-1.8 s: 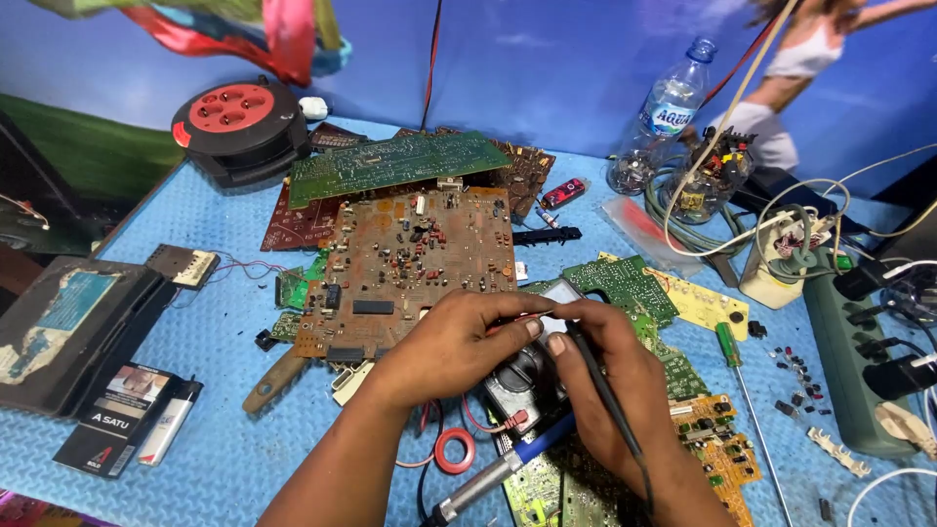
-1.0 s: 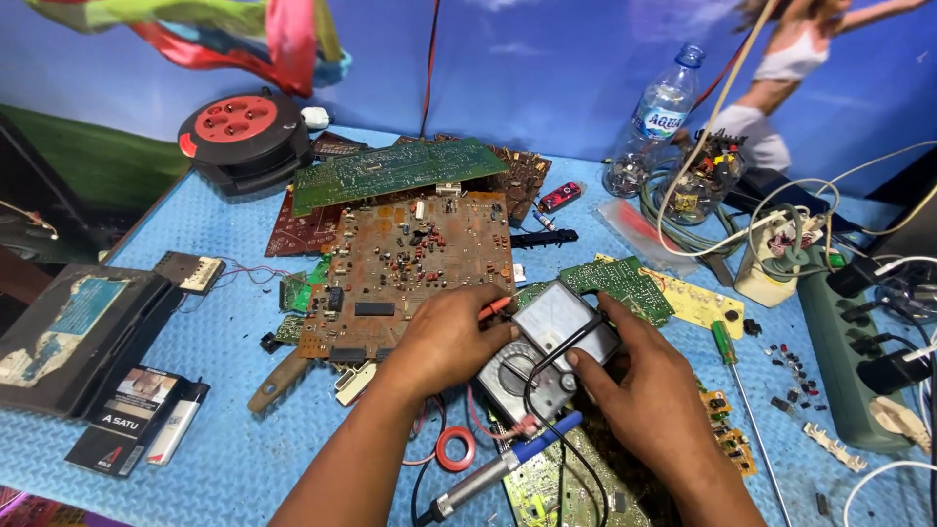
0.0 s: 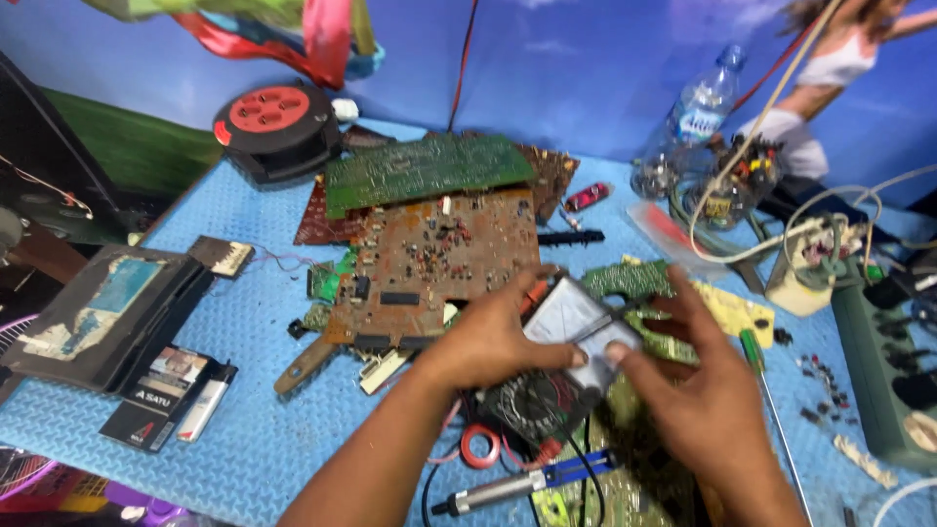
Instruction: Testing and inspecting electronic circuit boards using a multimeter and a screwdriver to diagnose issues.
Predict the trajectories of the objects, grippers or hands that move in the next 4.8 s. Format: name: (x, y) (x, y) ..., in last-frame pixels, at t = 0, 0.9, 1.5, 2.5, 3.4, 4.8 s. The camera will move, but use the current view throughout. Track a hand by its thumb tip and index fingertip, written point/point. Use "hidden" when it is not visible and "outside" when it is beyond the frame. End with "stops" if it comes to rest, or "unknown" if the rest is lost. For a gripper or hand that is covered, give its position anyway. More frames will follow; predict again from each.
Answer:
black analog multimeter with probes: (553, 366) (430, 246) stops
long light green circuit board with chips: (638, 454) (638, 454) (638, 454) (724, 441) (688, 381) (741, 316)
blue and silver desoldering pump: (530, 482) (530, 482) (544, 476) (542, 391) (511, 443) (511, 443)
left hand: (573, 368)/(559, 273) (446, 229)/(408, 209) (578, 504)/(553, 451) (625, 445)/(591, 377) (608, 343)/(568, 301) (566, 300)/(566, 309)
right hand: (616, 350)/(674, 264) outside/(756, 484) outside/(680, 505) outside/(682, 478) outside/(711, 452) (849, 384)/(797, 392)

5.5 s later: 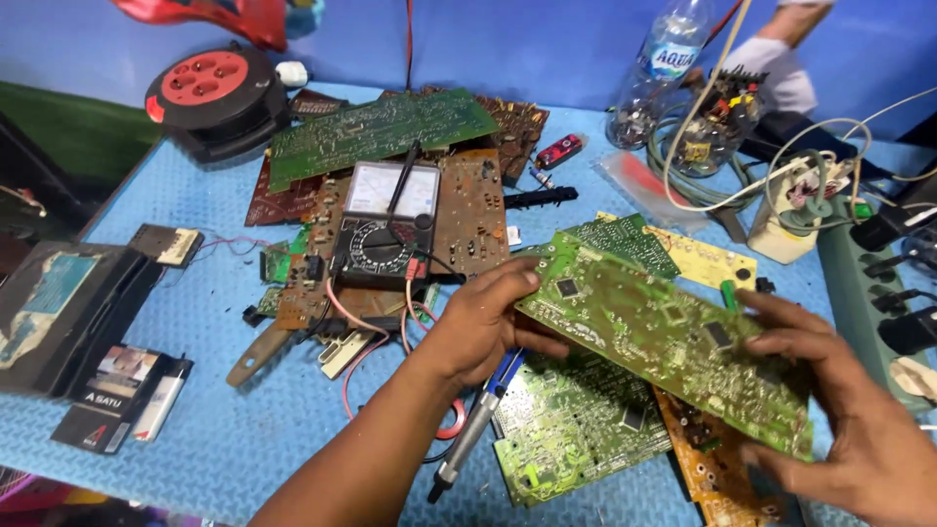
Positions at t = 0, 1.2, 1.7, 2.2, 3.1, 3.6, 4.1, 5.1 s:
long light green circuit board with chips: (666, 341) (664, 259) (648, 286) (636, 303) (630, 294) stops
long green-handled screwdriver: (729, 297) (759, 376) (755, 383) (813, 394) (745, 345) (737, 382) (743, 373) (730, 362)
left hand: (533, 277)/(542, 263) (566, 331)/(555, 309) (548, 318)/(547, 313) (533, 297)/(515, 260) (536, 294)/(522, 260) (536, 292)/(518, 257) (536, 296)/(523, 258) (535, 297)/(526, 260)
right hand: (743, 451)/(745, 345) (792, 464)/(795, 469) (776, 462)/(787, 470) (822, 452)/(826, 435) (598, 339)/(611, 324) (603, 348)/(621, 345) (589, 349)/(592, 336) (584, 349)/(589, 343)

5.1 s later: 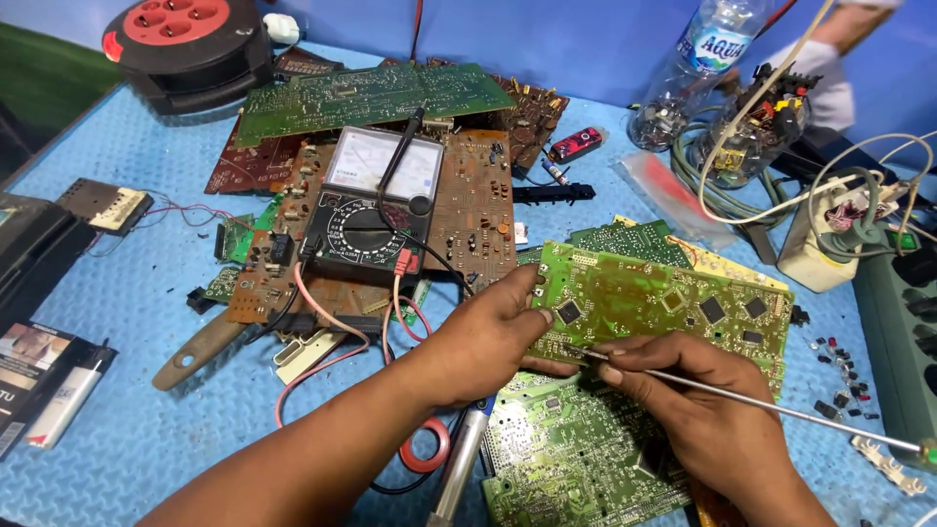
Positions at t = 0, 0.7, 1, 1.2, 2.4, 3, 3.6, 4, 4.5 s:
long green-handled screwdriver: (791, 413) (794, 404) (792, 401) (795, 404) (795, 402) (793, 400) (792, 394) (788, 386) (793, 397)
left hand: (551, 310)/(540, 265) (554, 311)/(537, 266) (553, 310)/(538, 267) (554, 311)/(536, 265) (552, 312)/(537, 268) (554, 311)/(537, 267) (553, 312)/(540, 268) (554, 312)/(566, 280) (554, 311)/(541, 268)

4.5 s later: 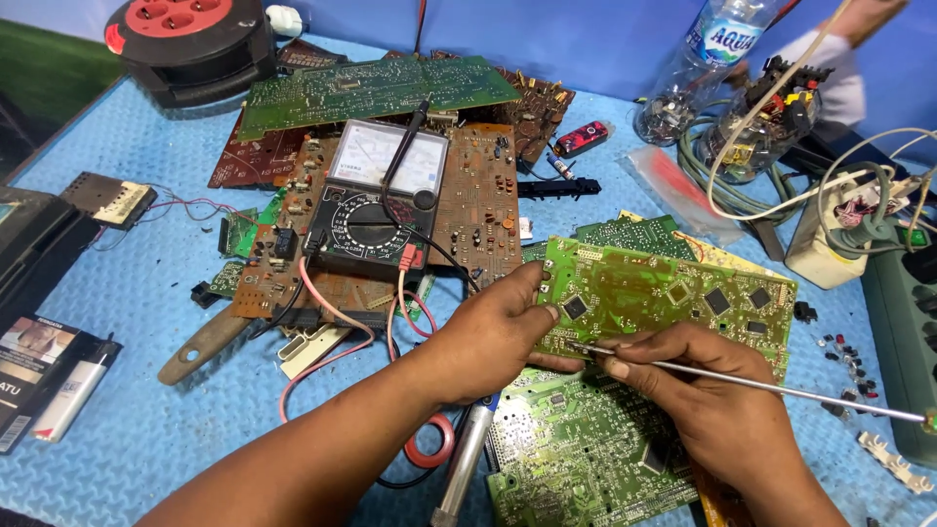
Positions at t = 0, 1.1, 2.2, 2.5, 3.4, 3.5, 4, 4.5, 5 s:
long green-handled screwdriver: (798, 394) (795, 389) (795, 387) (794, 388) (786, 407) (788, 413) (787, 412) (790, 407) (794, 404)
left hand: (557, 306)/(544, 263) (557, 306)/(543, 261) (558, 308)/(540, 261) (560, 308)/(547, 261) (554, 306)/(541, 259) (554, 306)/(541, 260) (555, 305)/(560, 278) (556, 306)/(563, 299) (555, 308)/(544, 315)

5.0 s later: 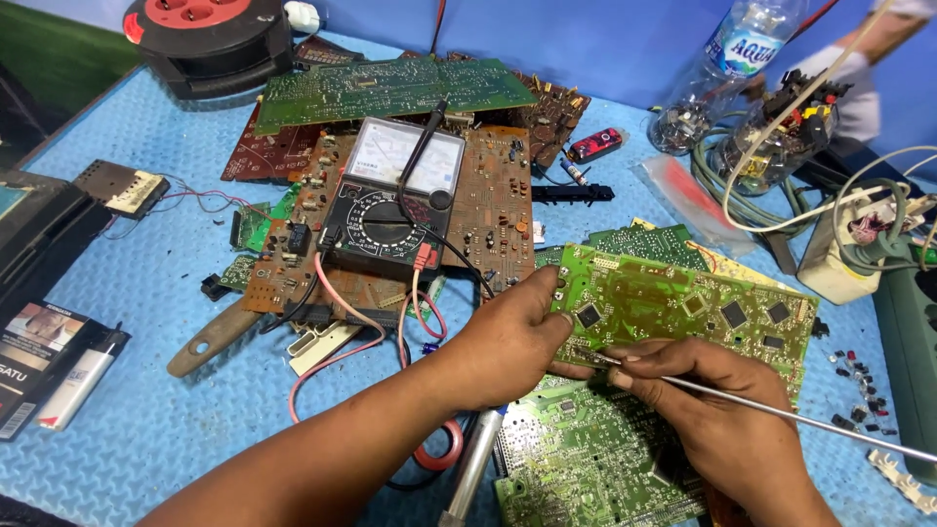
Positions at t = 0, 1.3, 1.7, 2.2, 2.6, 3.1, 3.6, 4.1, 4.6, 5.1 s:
left hand: (569, 315)/(558, 321) (570, 311)/(573, 316) (570, 311)/(568, 318) (570, 313)/(562, 321) (569, 312)/(576, 299) (569, 314)/(575, 310) (570, 311)/(577, 307) (569, 312)/(573, 313) (568, 313)/(572, 317) (568, 315)/(562, 320)

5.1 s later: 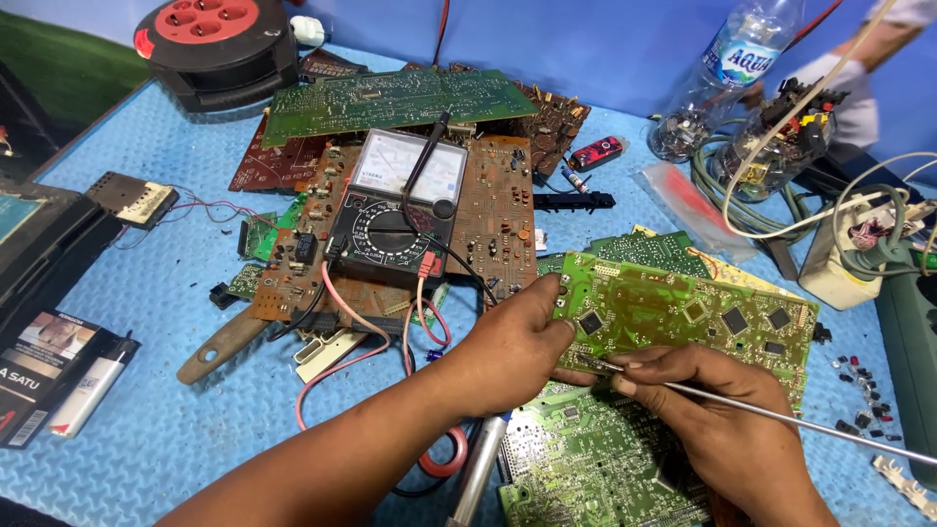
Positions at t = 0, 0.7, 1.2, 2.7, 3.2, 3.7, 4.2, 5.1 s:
left hand: (570, 322)/(565, 327) (572, 319)/(568, 283) (573, 319)/(572, 288) (573, 318)/(568, 280) (573, 319)/(575, 296) (575, 319)/(577, 316) (574, 318)/(568, 327) (574, 318)/(579, 304)

